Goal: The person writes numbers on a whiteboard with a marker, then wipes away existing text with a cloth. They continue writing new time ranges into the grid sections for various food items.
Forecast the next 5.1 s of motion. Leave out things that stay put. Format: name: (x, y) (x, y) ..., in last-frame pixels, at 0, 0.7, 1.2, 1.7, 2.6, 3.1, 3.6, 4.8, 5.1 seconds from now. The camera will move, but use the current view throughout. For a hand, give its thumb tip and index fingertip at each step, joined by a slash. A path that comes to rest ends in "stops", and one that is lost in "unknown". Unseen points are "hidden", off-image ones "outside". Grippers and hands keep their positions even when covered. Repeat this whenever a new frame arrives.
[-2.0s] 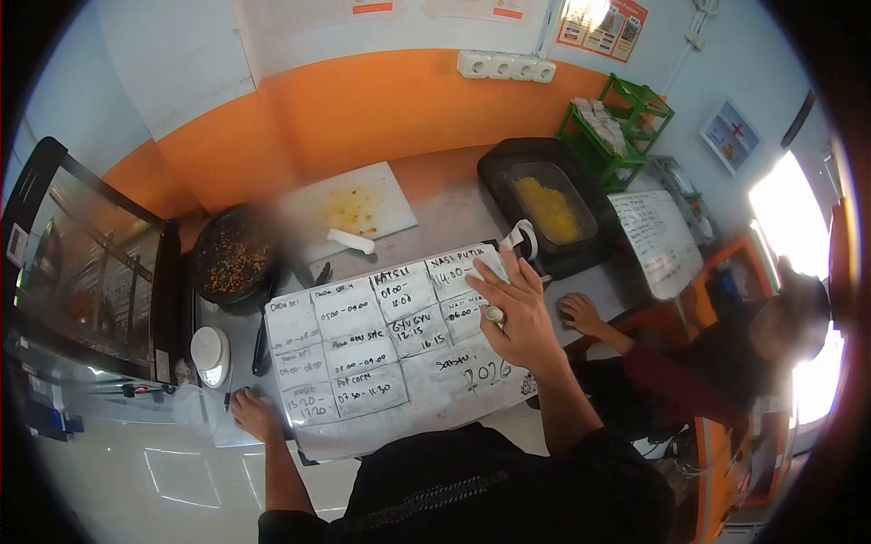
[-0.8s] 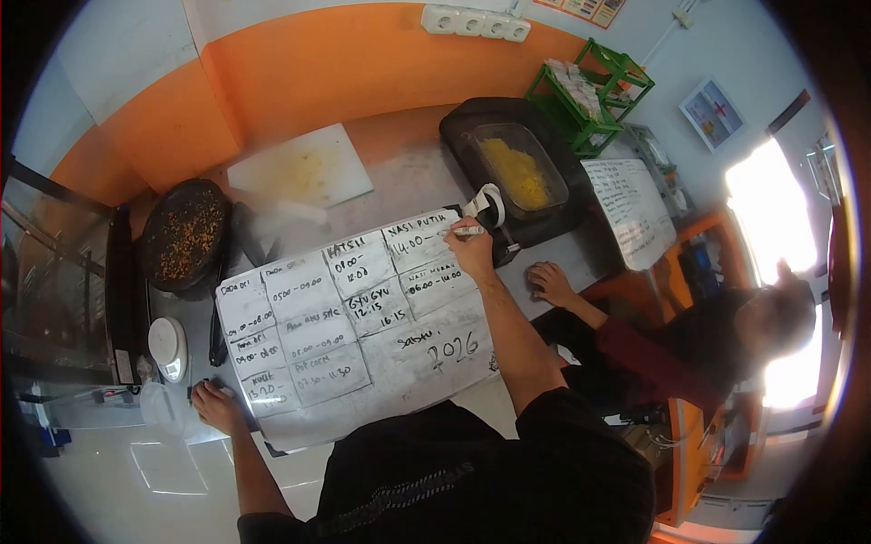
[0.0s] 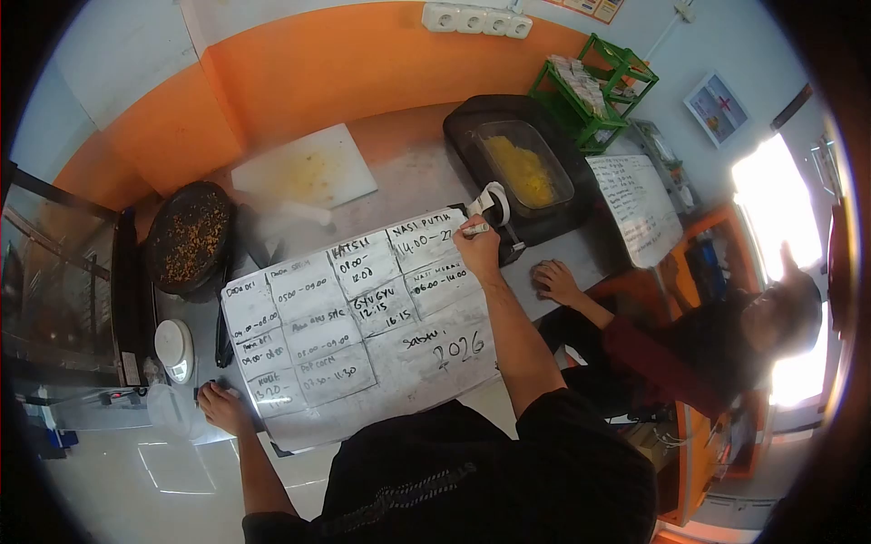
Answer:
white marker pen: (474, 230) (481, 228) (481, 229) (515, 244) (327, 442) (313, 448) (301, 448) (331, 430) (343, 429)
small white wiping cloth: hidden hidden hidden hidden (303, 429) (290, 434) (279, 432) (316, 414) (328, 414)
black marker cap: (197, 393) (197, 394) (197, 394) (220, 399) (283, 408) (273, 418) (258, 415) (228, 407) (238, 403)
left hand: (213, 384)/(208, 385) (212, 384)/(206, 385) (213, 384)/(207, 387) (217, 383)/(216, 386) (279, 414)/(288, 407) (268, 424)/(282, 417) (253, 420)/(270, 415) (234, 412)/(228, 405) (240, 408)/(238, 405)
right hand: (459, 231)/(464, 228) (465, 230)/(470, 227) (469, 229)/(474, 226) (498, 237)/(502, 231) (325, 438)/(300, 430) (308, 450)/(280, 434) (299, 440)/(268, 430) (330, 427)/(314, 413) (343, 421)/(325, 410)

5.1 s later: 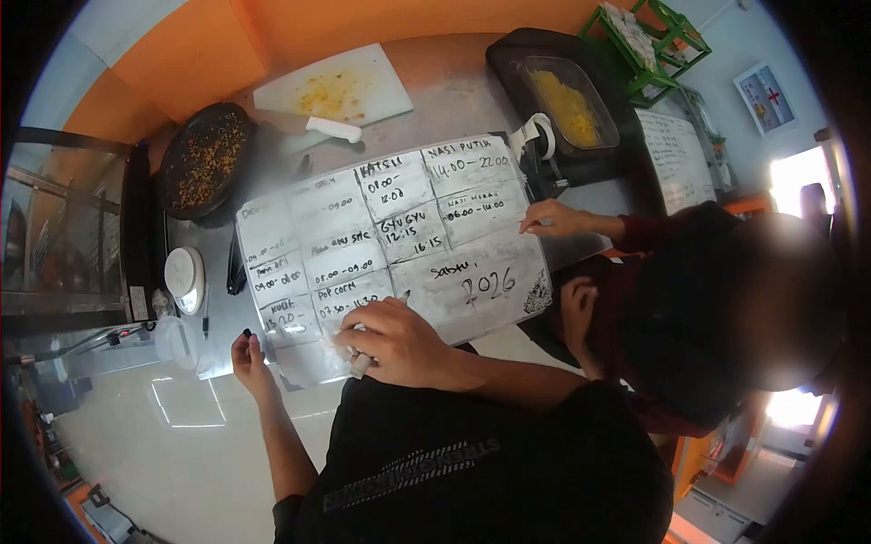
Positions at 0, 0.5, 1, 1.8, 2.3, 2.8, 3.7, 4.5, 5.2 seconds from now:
white marker pen: (361, 364) (436, 278) hidden hidden hidden hidden hidden hidden hidden
small white wiping cloth: (346, 347) (427, 265) (434, 238) (430, 234) (424, 238) (420, 239) (402, 232) (393, 233) (385, 239)
black marker cap: (248, 333) (259, 316) (242, 310) stops
left hand: (250, 338)/(247, 335) (263, 324)/(257, 309) (246, 314)/(238, 305) stops
right hand: (362, 356)/(342, 342) (433, 278)/(425, 260) (448, 243)/(446, 243) (435, 241)/(441, 238) (428, 244)/(433, 240) (425, 247)/(429, 244) (411, 239)/(412, 236) (407, 238)/(407, 238) (397, 241)/(399, 238)

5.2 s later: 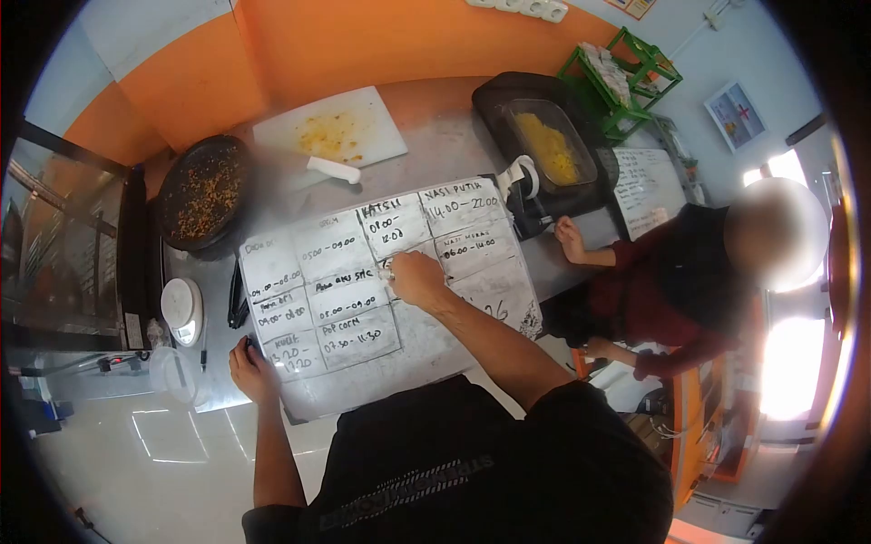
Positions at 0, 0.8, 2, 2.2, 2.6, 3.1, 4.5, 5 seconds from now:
white marker pen: hidden hidden (448, 266) (432, 264) (429, 260) (427, 263) (439, 260) (446, 260)
small white wiping cloth: (386, 276) (420, 267) hidden hidden hidden hidden hidden hidden
black marker cap: (249, 343) (249, 344) (213, 353) (220, 351) (228, 350) (228, 349) hidden (230, 350)
left hand: (250, 348)/(244, 338) (248, 350)/(243, 340) (218, 356)/(213, 350) (223, 356)/(218, 349) (230, 355)/(225, 346) (230, 355)/(224, 347) unknown
right hand: (399, 278)/(399, 275) (427, 274)/(428, 271) (425, 259)/(420, 265) (410, 270)/(412, 266) (407, 272)/(409, 266) (404, 273)/(407, 269) (418, 271)/(421, 267) (426, 272)/(428, 268)

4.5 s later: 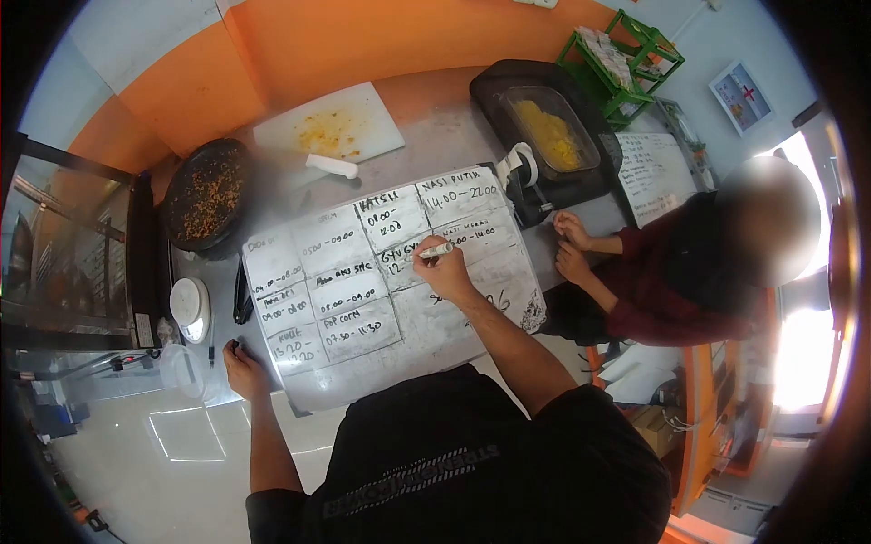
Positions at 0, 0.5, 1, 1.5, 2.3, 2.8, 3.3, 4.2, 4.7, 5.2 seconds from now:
white marker pen: (435, 250) (443, 251) (452, 263) (443, 276) (446, 273) (444, 271) (455, 267) (452, 267) (454, 264) (448, 274)
right hand: (415, 262)/(418, 258) (423, 263)/(425, 259) (431, 273)/(435, 268) (427, 281)/(428, 274) (427, 279)/(429, 274) (427, 277)/(429, 272) (435, 272)/(436, 267) (439, 272)/(438, 267) (442, 268)/(442, 263) (420, 270)/(418, 267)

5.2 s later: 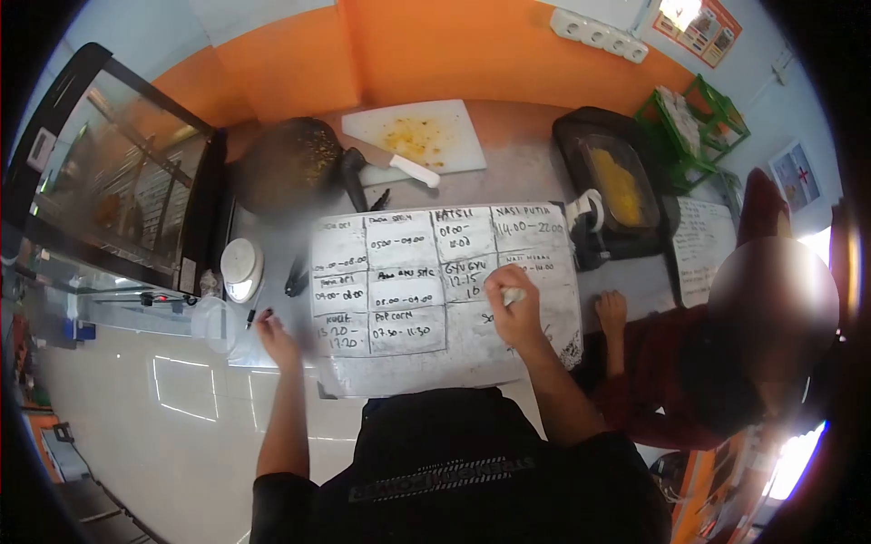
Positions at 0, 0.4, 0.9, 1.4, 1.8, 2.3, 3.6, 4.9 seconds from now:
white marker pen: (512, 295) (377, 353) hidden hidden hidden hidden hidden (476, 215)
small white wiping cloth: hidden (367, 332) (474, 224) (446, 225) (442, 222) (463, 230) (454, 239) hidden
black marker cap: (267, 313) (344, 301) (300, 313) (300, 314) (301, 314) hidden hidden (282, 310)
left hand: (273, 316)/(271, 309) (346, 305)/(350, 296) (298, 316)/(295, 309) (302, 319)/(298, 313) (302, 320)/(299, 313) (302, 319)/(298, 313) (302, 319)/(299, 311) (280, 315)/(280, 313)
right hand: (488, 286)/(487, 283) (383, 352)/(365, 334) (477, 226)/(477, 224) (448, 230)/(454, 229) (443, 231)/(450, 226) (470, 239)/(470, 237) (455, 245)/(460, 244) (452, 222)/(457, 218)

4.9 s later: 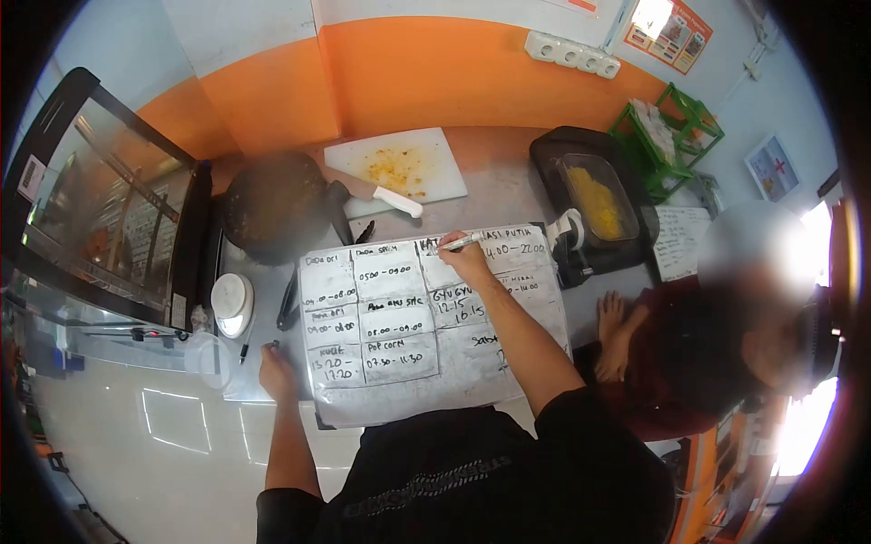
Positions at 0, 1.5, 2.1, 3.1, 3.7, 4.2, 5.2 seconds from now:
white marker pen: (460, 242) (472, 244) (473, 245) (477, 264) (470, 271) (474, 271) (483, 263)
right hand: (437, 250)/(441, 246) (450, 251)/(453, 249) (454, 252)/(457, 250) (457, 268)/(459, 265) (453, 273)/(455, 269) (458, 276)/(460, 273) (468, 266)/(471, 265)

